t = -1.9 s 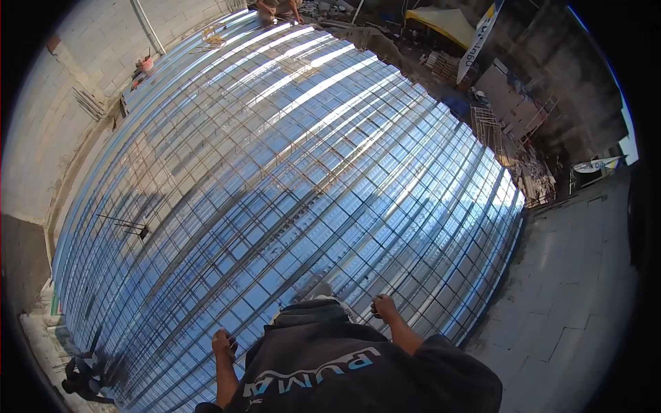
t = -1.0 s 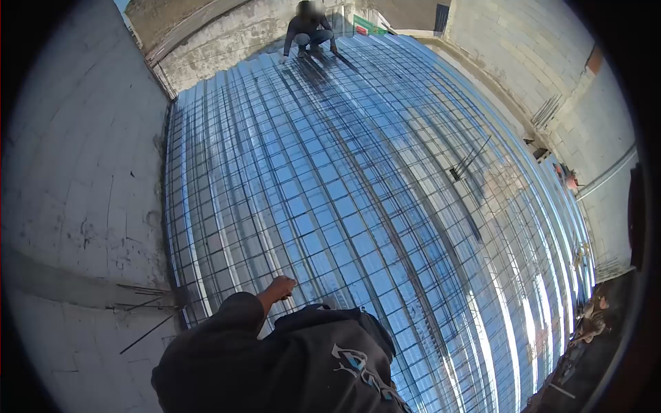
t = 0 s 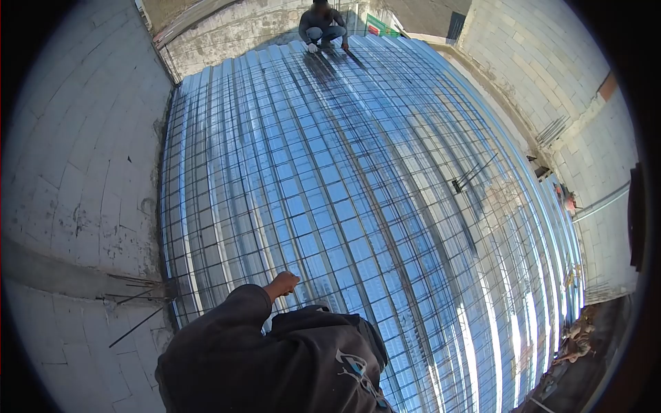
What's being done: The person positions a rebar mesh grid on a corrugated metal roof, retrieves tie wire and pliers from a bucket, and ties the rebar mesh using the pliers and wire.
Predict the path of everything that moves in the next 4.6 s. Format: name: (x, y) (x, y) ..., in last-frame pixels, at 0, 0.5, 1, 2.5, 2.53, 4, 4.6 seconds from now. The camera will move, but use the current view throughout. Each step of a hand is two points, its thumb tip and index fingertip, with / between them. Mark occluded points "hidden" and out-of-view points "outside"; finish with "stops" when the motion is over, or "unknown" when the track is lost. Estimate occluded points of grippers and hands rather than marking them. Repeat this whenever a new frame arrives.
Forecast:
left hand: (299, 277)/(297, 281) (297, 279)/(294, 286) (300, 282)/(299, 283) (370, 319)/(369, 313) (374, 323)/(374, 316) (412, 356)/(409, 349) (400, 344)/(397, 337)
right hand: (381, 374)/(377, 377) (379, 377)/(377, 380) (378, 382)/(373, 382) outside outside outside outside

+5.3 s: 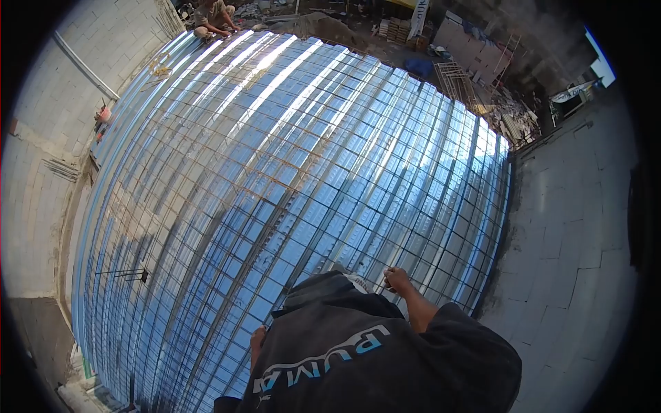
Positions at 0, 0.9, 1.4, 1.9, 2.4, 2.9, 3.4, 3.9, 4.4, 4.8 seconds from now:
left hand: (263, 327)/(264, 328) (266, 330)/(266, 332) (265, 327)/(266, 328) (262, 326)/(264, 327) (264, 326)/(265, 327) (263, 322)/(265, 323) (276, 297)/(276, 299) (286, 247)/(285, 251) (331, 171)/(330, 176) (348, 133)/(347, 138)
right hand: (385, 271)/(385, 274) (385, 273)/(385, 276) (385, 278)/(384, 281) (385, 278)/(385, 280) (385, 277)/(385, 279) (385, 276)/(385, 278) (406, 258)/(405, 260) (420, 270)/(418, 276) (440, 234)/(438, 243) (438, 210)/(436, 213)

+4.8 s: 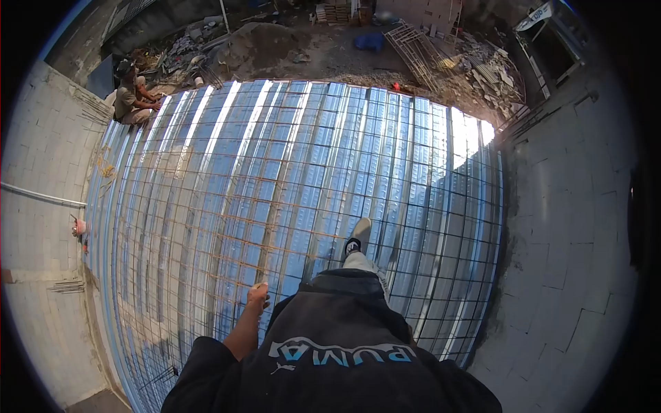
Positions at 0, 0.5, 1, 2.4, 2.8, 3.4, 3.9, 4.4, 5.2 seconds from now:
left hand: (267, 284)/(269, 287) (298, 195)/(299, 201) (303, 177)/(303, 185) (315, 97)/(315, 107) (328, 88)/(328, 99) (330, 80)/(331, 91) stops
right hand: (395, 321)/(395, 320) (444, 197)/(442, 198) (433, 177)/(431, 181) (409, 78)/(409, 83) (407, 70)/(408, 74) (399, 67)/(400, 73) (397, 70)/(397, 75) (396, 70)/(396, 74) (401, 72)/(401, 77)

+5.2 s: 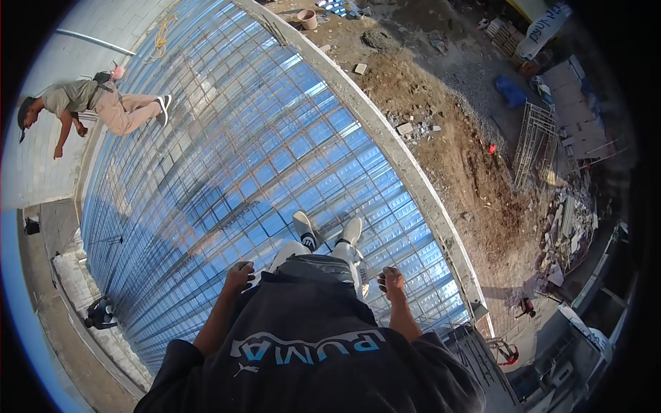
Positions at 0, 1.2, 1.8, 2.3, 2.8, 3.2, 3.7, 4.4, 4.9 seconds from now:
left hand: (249, 263)/(251, 264) (229, 342)/(233, 341) (245, 334)/(250, 332) (162, 317)/(167, 317) (153, 294)/(156, 294) (113, 262)/(115, 262) (116, 256)/(116, 258) (95, 219)/(97, 220) (81, 190)/(83, 191)
right hand: (385, 268)/(384, 268) (248, 243)/(252, 235) (216, 234)/(221, 231) (124, 237)/(129, 233) (163, 223)/(165, 221) (128, 221)/(132, 221) (133, 205)/(135, 204) (100, 163)/(104, 163) (96, 165)/(98, 165)

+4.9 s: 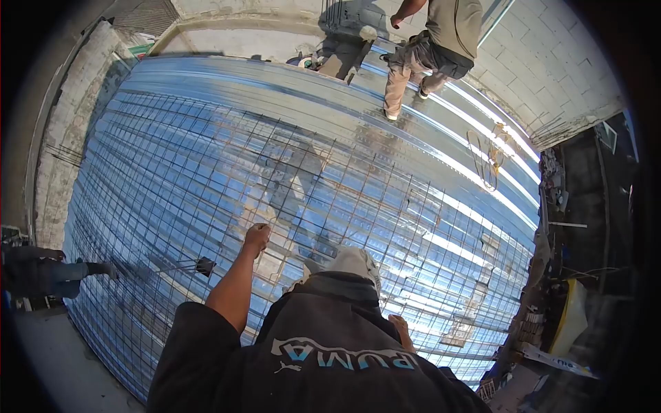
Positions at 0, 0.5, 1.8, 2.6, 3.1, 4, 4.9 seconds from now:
left hand: (269, 227)/(268, 228) (269, 179)/(270, 184) (270, 46)/(269, 52) (313, 27)/(312, 33) (315, 40)/(315, 45) (312, 62)/(312, 64) (316, 74)/(315, 76)
right hand: (390, 317)/(389, 317) (397, 199)/(396, 203) (366, 75)/(367, 81) (383, 32)/(383, 36) (356, 37)/(358, 40) (342, 58)/(342, 57) (342, 59)/(343, 58)

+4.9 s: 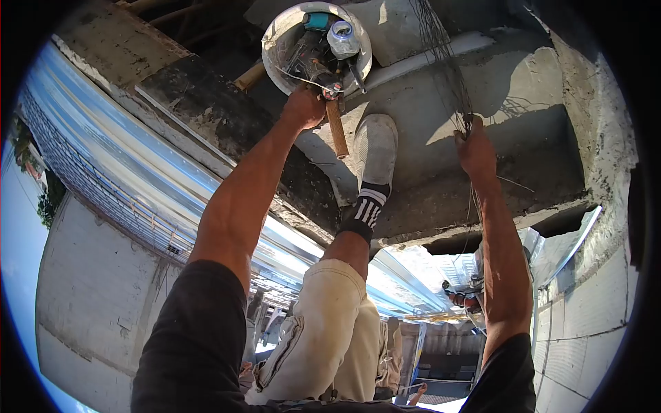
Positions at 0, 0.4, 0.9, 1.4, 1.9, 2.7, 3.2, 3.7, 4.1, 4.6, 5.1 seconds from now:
white plastic tool bucket: (316, 53) (317, 53) (306, 51) (296, 69) (471, 382) (457, 358) (428, 335) (423, 317) stops
bundle of tie wire: (461, 103) (462, 104) (471, 112) (514, 199) outside outside outside (393, 407) (376, 381) (322, 375) (298, 370)
wooden-handled hammer: (336, 122) (348, 115) (332, 122) (329, 222) outside (404, 405) (395, 388) (392, 368) (393, 368) (386, 344) (413, 354)
left hand: (325, 103)/(322, 96) (334, 112)/(330, 111) (302, 66)/(307, 71) (263, 117)/(269, 139) outside (427, 397)/(425, 390) (410, 371)/(406, 363) (400, 354)/(402, 342) (410, 407)/(413, 392) (352, 389)/(342, 389) (313, 379)/(309, 380)
right hand: (458, 133)/(472, 122) (458, 135)/(473, 121) (467, 135)/(481, 122) (510, 236)/(525, 218) outside outside outside outside/(399, 409) (361, 390)/(367, 380) (378, 335)/(372, 329) (406, 350)/(407, 342)

